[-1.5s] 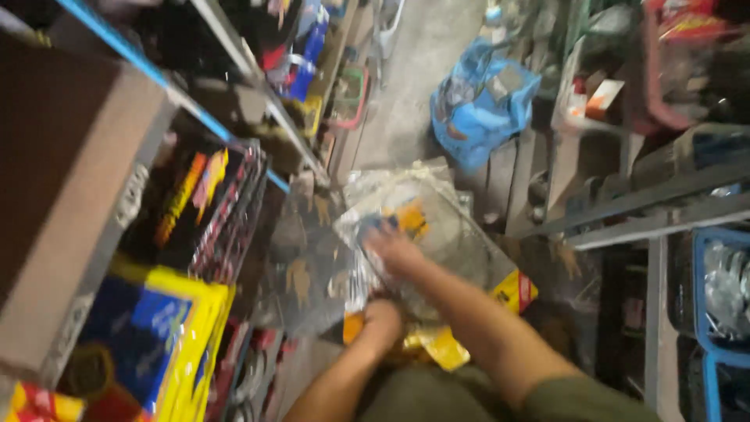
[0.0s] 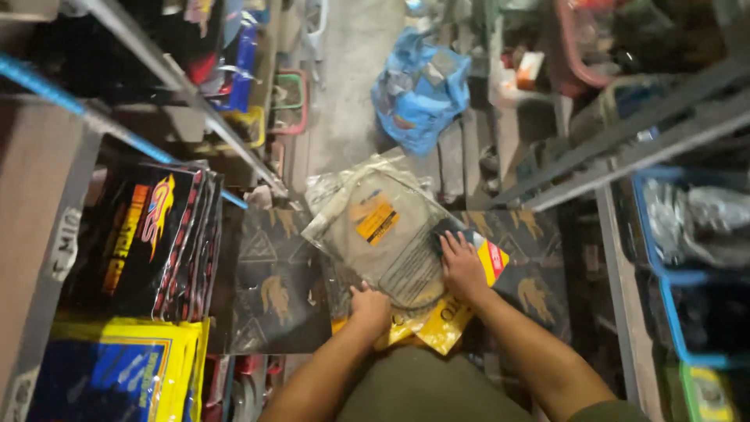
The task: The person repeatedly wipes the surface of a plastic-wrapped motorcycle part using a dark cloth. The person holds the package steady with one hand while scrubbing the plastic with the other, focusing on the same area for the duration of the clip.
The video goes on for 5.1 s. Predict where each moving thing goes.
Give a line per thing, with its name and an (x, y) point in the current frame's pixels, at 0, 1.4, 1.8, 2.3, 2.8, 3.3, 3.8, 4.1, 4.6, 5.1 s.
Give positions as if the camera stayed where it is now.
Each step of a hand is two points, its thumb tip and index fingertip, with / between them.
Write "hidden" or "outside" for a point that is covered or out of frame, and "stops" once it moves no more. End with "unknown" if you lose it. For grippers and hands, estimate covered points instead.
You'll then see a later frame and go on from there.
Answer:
dark cloth: (451, 238) (410, 295) (435, 305) (433, 326) (430, 361) outside hidden hidden hidden hidden
clear and yellow Makoto cable package: (398, 244) (398, 238) (363, 231) (332, 245) (302, 298) outside outside outside outside outside
left hand: (383, 309)/(375, 304) (372, 272)/(369, 266) (324, 264)/(319, 245) (239, 322)/(235, 299) outside outside outside outside outside (285, 299)/(273, 288)
right hand: (444, 259)/(440, 238) (412, 323)/(398, 301) (433, 331)/(431, 302) (437, 264)/(427, 251) (391, 251)/(371, 235) outside/(137, 420) outside/(101, 415) outside outside (323, 269)/(315, 260)

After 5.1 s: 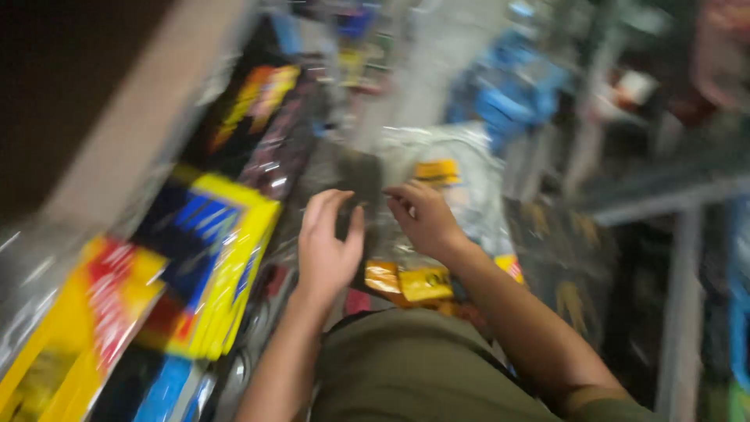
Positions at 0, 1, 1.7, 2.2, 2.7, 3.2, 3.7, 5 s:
dark cloth: hidden (452, 224) (394, 180) (432, 171) (420, 267) (497, 236) (417, 269) (442, 228)
clear and yellow Makoto cable package: (443, 211) (433, 227) (424, 231) (419, 220) (432, 235) (428, 241) (428, 228) (432, 221)
left hand: (358, 210)/(353, 195) (398, 268)/(392, 272) (402, 281)/(396, 281) (407, 272)/(400, 280) (390, 274)/(391, 279) (397, 272)/(398, 275) (383, 261)/(389, 271) (397, 271)/(398, 276)
right hand: (391, 204)/(385, 193) (464, 239)/(460, 221) (389, 204)/(374, 184) (416, 189)/(418, 159) (421, 294)/(406, 274) (490, 257)/(494, 236) (417, 295)/(408, 274) (425, 240)/(430, 215)

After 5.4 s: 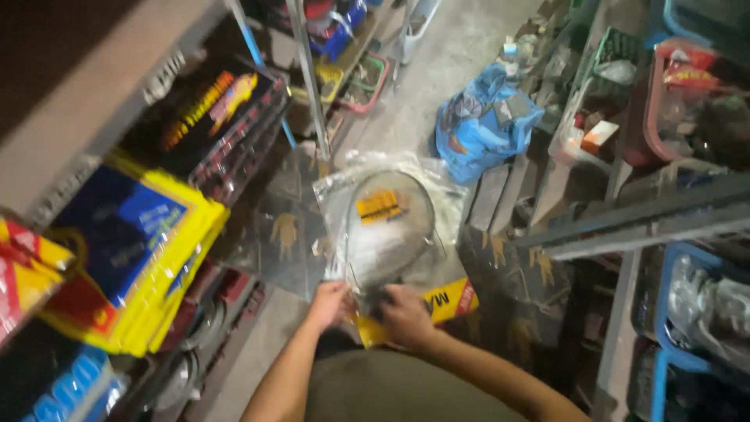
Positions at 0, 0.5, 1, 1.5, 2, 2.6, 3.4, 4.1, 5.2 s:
dark cloth: (380, 300) (441, 280) (417, 213) (340, 186) (399, 184) (377, 296) (385, 274) (387, 171) (445, 276)
clear and yellow Makoto cable package: (393, 252) (387, 252) (388, 242) (391, 245) (385, 239) (396, 250) (393, 250) (380, 240) (391, 248)
left hand: (346, 287)/(351, 292) (358, 297)/(351, 297) (366, 297)/(358, 298) (359, 300)/(359, 300) (356, 287)/(352, 291) (356, 285)/(353, 297) (353, 288)/(349, 301) (356, 283)/(351, 294) (359, 285)/(355, 289)
right hand: (382, 313)/(380, 302) (432, 297)/(437, 278) (407, 230)/(410, 212) (337, 212)/(334, 201) (397, 205)/(396, 185) (378, 316)/(372, 304) (388, 300)/(382, 278) (382, 190)/(375, 170) (442, 298)/(441, 281)

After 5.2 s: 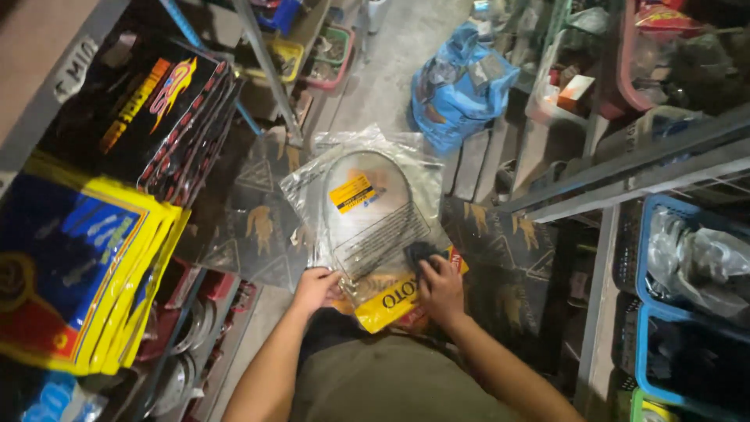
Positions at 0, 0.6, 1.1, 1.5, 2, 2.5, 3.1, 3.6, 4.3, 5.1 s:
dark cloth: (423, 257) (394, 174) (315, 149) (310, 161) (343, 209) (391, 285) (401, 220) (331, 150) (368, 164) (389, 291)
left hand: (340, 274)/(337, 279) (338, 278)/(336, 283) (342, 276)/(344, 282) (340, 279)/(342, 284) (324, 257)/(333, 282) (336, 270)/(334, 280) (334, 274)/(329, 286) (340, 283)/(340, 288) (336, 271)/(334, 279) (340, 273)/(336, 282)
right hand: (422, 279)/(419, 262) (399, 197)/(388, 173) (314, 174)/(307, 164) (316, 187)/(303, 174) (355, 243)/(335, 223) (390, 315)/(393, 299) (404, 241)/(403, 222) (333, 175)/(322, 157) (371, 198)/(360, 169) (393, 305)/(396, 304)

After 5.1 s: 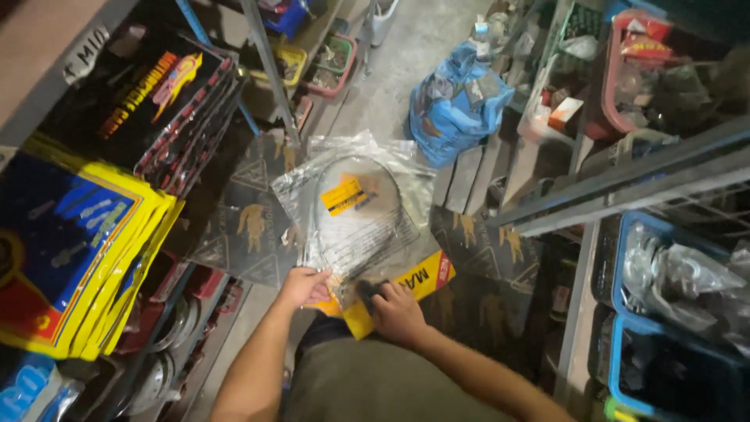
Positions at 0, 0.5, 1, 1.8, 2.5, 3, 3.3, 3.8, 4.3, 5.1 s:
dark cloth: (373, 292) (410, 225) (325, 175) (372, 263) (393, 230) (372, 168) (338, 139) (285, 200) (347, 141) (341, 272)
clear and yellow Makoto cable package: (363, 240) (354, 227) (349, 231) (354, 225) (356, 221) (349, 224) (346, 229) (355, 225) stops
left hand: (327, 272)/(322, 281) (321, 265)/(318, 278) (319, 276)/(319, 280) (325, 261)/(319, 273) (323, 260)/(319, 265) (327, 266)/(323, 275) (328, 267)/(324, 276) (326, 269)/(323, 280) (328, 268)/(325, 275) (316, 267)/(319, 270)
right hand: (375, 306)/(379, 306) (409, 237)/(413, 229) (321, 197)/(316, 180) (369, 293)/(369, 269) (391, 258)/(390, 236) (370, 198)/(371, 171) (341, 168)/(333, 144) (281, 222)/(272, 214) (350, 193)/(344, 145) (342, 297)/(341, 289)

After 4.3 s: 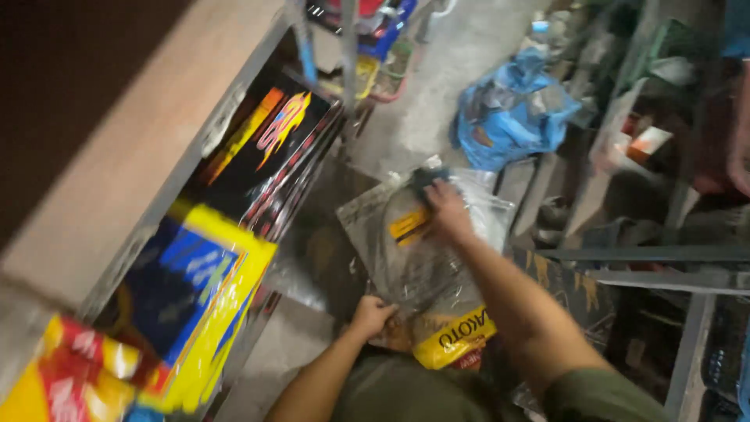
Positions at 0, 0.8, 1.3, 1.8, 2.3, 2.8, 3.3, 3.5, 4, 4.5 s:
dark cloth: (430, 184) (424, 330) (487, 282) (442, 190) (367, 230) (430, 193) (429, 306) (447, 320) (458, 228) (397, 181)
right hand: (427, 238)/(427, 189) (426, 357)/(423, 347) (481, 299)/(485, 289) (426, 226)/(436, 193) (367, 257)/(356, 245) (422, 226)/(422, 196) (437, 333)/(426, 319) (447, 357)/(452, 335) (461, 246)/(461, 230) (400, 222)/(387, 189)

